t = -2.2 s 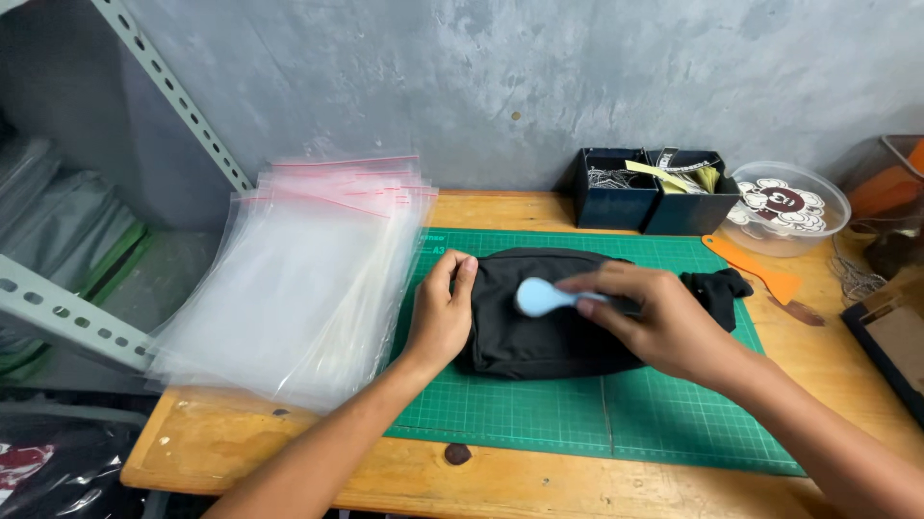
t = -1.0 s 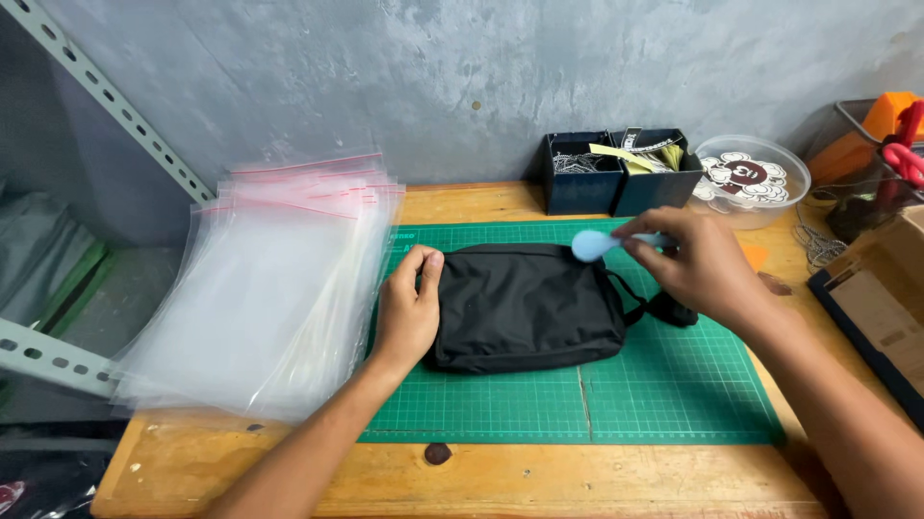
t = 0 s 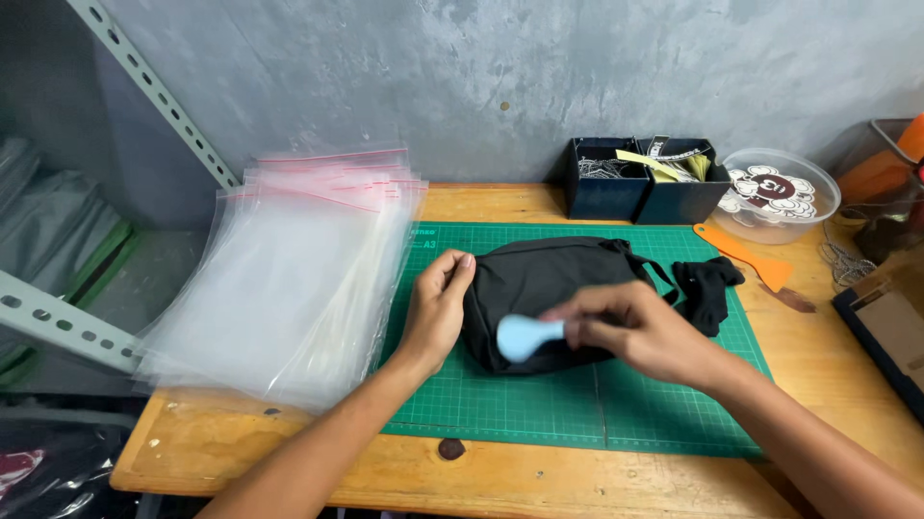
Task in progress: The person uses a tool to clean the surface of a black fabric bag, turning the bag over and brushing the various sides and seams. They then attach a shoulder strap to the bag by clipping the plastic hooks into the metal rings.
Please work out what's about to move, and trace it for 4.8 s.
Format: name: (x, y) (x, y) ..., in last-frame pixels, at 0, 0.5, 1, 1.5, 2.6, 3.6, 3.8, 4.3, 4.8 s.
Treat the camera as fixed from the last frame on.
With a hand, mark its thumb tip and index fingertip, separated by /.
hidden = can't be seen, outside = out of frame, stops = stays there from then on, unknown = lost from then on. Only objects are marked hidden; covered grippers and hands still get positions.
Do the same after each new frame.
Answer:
black fabric pouch with red and white print: (552, 300) (554, 305) (560, 303) (584, 318) (512, 255) (550, 272) (528, 271) (536, 273) (526, 265)
light blue brush: (560, 333) (564, 286) (569, 375) (615, 245) (612, 240) (612, 293) (650, 227) (615, 270) (551, 347)
left hand: (464, 257)/(477, 272) (467, 255)/(479, 268) (466, 256)/(483, 264) (493, 282)/(505, 278) (495, 298)/(498, 272) (540, 312)/(544, 309) (535, 308)/(537, 306) (526, 301)/(532, 304) (466, 273)/(503, 283)
right hand: (568, 332)/(550, 337) (573, 294)/(551, 282) (568, 368)/(557, 382) (621, 254)/(606, 236) (626, 248)/(610, 228) (621, 286)/(602, 284) (655, 233)/(644, 216) (627, 269)/(610, 262) (566, 344)/(544, 340)

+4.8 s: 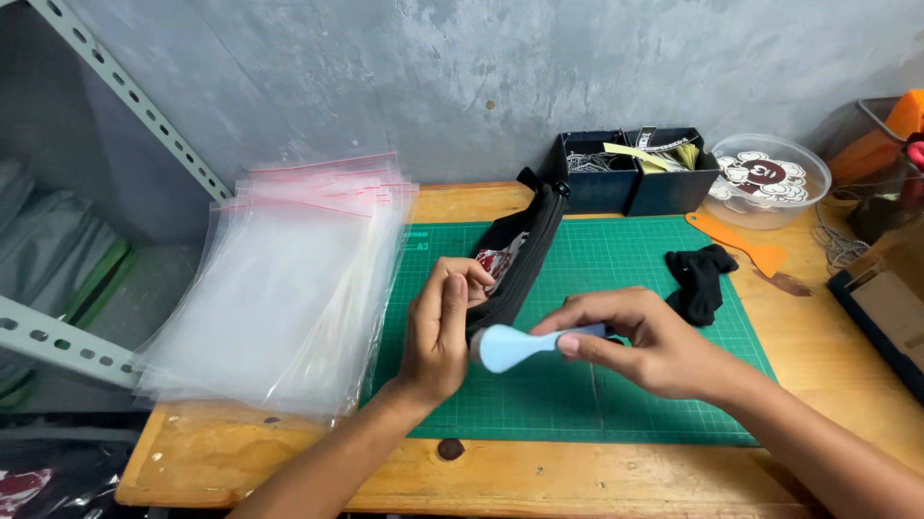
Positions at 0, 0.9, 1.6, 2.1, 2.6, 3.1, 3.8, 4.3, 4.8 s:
black fabric pouch with red and white print: (513, 262) (506, 241) (489, 260) (514, 275) (513, 276) (509, 282) (534, 296) (547, 305) (532, 299)
light blue brush: (541, 343) (567, 282) (591, 277) (628, 242) (629, 277) (619, 254) (599, 258) (599, 232) (641, 229)
left hand: (453, 273)/(491, 282) (492, 306)/(493, 318) (500, 311)/(497, 333) (542, 338)/(552, 315) (534, 348)/(530, 330) (545, 363)/(546, 327) (479, 272)/(450, 245) (491, 282)/(501, 270) (456, 256)/(446, 271)
right hand: (556, 339)/(534, 336) (578, 285)/(564, 271) (600, 276)/(581, 268) (637, 251)/(629, 239) (633, 279)/(630, 276) (622, 257)/(620, 254) (603, 272)/(590, 243) (608, 249)/(593, 225) (648, 235)/(647, 224)

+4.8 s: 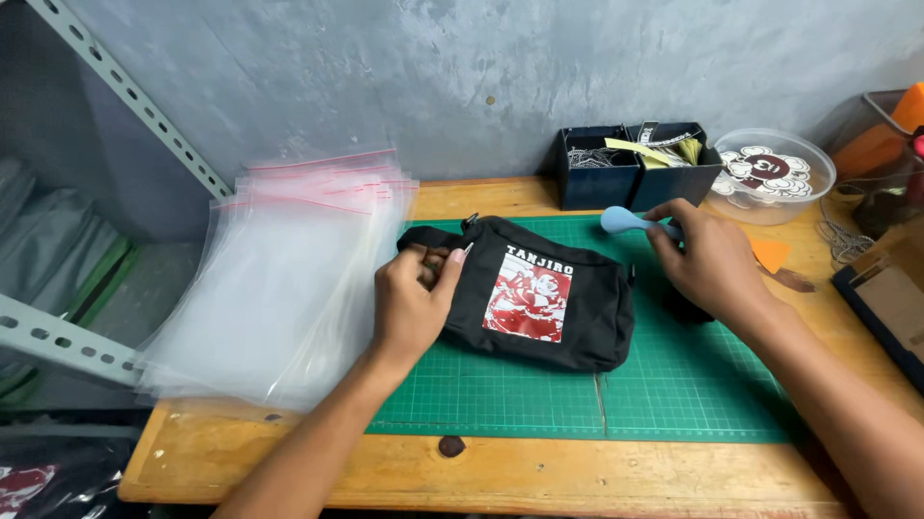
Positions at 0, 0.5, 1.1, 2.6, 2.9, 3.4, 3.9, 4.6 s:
black fabric pouch with red and white print: (534, 296) (536, 302) (500, 326) (507, 352) (506, 352) (510, 341) (504, 344) (475, 312)
light blue brush: (644, 225) (632, 240) (658, 242) stops
left hand: (458, 253)/(447, 268) (464, 275)/(440, 281) (512, 307)/(480, 257) (523, 342)/(547, 311) (523, 339)/(551, 308) (546, 344)/(544, 286) (538, 329)/(547, 266) (542, 329)/(480, 349)
right hand: (651, 231)/(650, 219) (617, 247)/(612, 229) (586, 319)/(574, 326) (587, 276)/(580, 281) (587, 279)/(584, 285) (586, 299)/(594, 296) (579, 308)/(587, 301) (537, 375)/(539, 377)

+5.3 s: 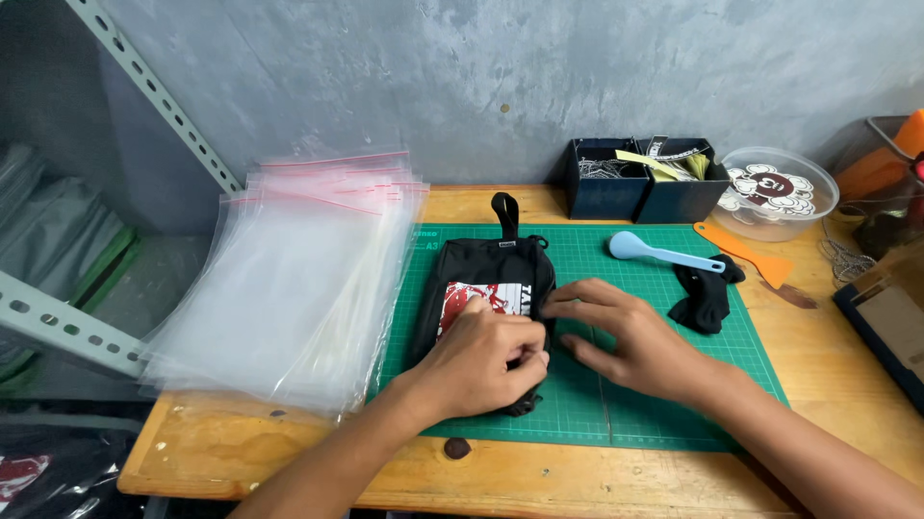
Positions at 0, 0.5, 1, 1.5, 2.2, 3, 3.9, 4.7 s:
black fabric pouch with red and white print: (484, 320) (522, 298) (503, 303) (558, 322) (575, 319) (571, 325) (571, 332) (502, 283)
left hand: (547, 357)/(520, 368) (523, 305)/(508, 319) (475, 248)/(457, 220) (533, 297)/(524, 253) (534, 309)/(508, 259) (548, 307)/(527, 248) (523, 317)/(486, 339) (445, 266)/(442, 278)
right hand: (563, 338)/(544, 320) (550, 325)/(544, 322) (531, 368)/(523, 277) (581, 330)/(563, 297) (557, 336)/(541, 289) (566, 324)/(551, 290) (563, 346)/(548, 309) (585, 301)/(592, 302)

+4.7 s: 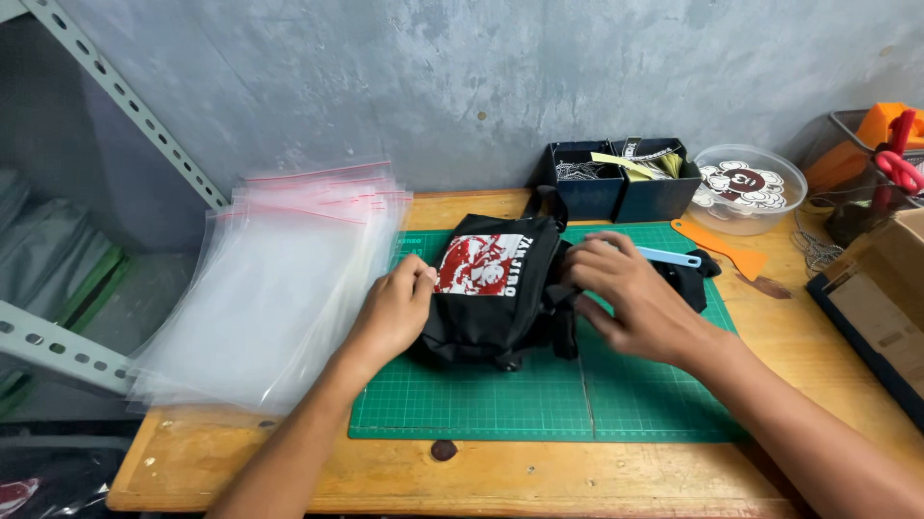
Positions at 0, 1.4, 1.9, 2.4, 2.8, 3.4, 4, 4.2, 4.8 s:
black fabric pouch with red and white print: (488, 285) (461, 282) stops
black shoulder strap with plastic hooks: (563, 306) (579, 281) (583, 266) (593, 235) (565, 243) (583, 238) (558, 271) (559, 267) (581, 217)
left hand: (431, 270)/(429, 283) (518, 255)/(524, 259) (447, 218)/(472, 204) (423, 204)/(443, 189) (366, 191)/(383, 180) (379, 209)/(412, 175) (492, 270)/(493, 254) (509, 310)/(494, 255) (378, 225)/(396, 234)
right hand: (567, 299)/(574, 299) (577, 292)/(561, 245) (604, 266)/(592, 243) (622, 236)/(613, 258) (627, 273)/(611, 288) (628, 238)/(602, 226) (600, 292)/(598, 285) (614, 273)/(610, 288) (677, 210)/(672, 222)

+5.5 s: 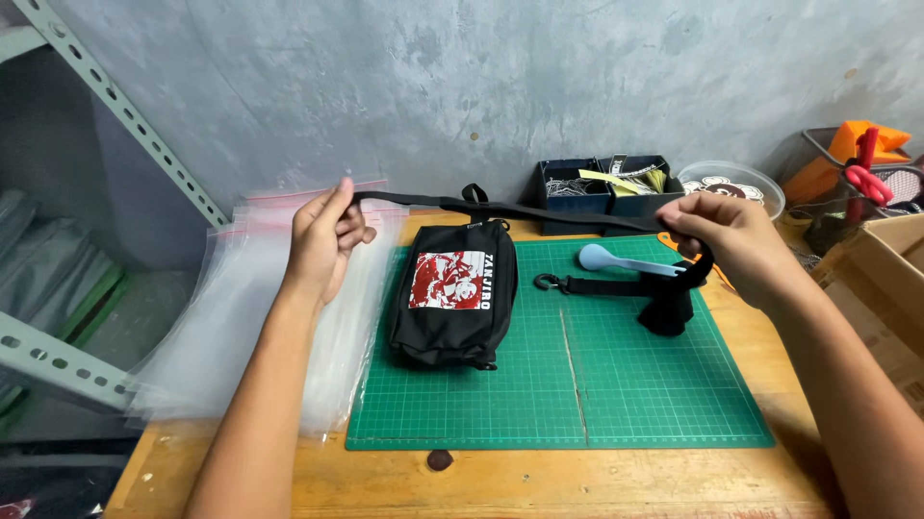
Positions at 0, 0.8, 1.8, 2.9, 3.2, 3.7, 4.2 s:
black shoulder strap with plastic hooks: (556, 216) (562, 257) (517, 259) (535, 296) (533, 297) (511, 234) (497, 272)
left hand: (348, 181)/(351, 216) (322, 242)/(333, 238) (516, 268)/(516, 246) (537, 299)/(522, 304) (531, 292)/(514, 306) (395, 206)/(387, 223) (329, 277)/(374, 256)
right hand: (667, 217)/(663, 222) (646, 255)/(625, 221) (627, 269)/(591, 257) (556, 305)/(557, 275) (551, 307)/(551, 280) (615, 261)/(614, 244) (645, 222)/(638, 230)

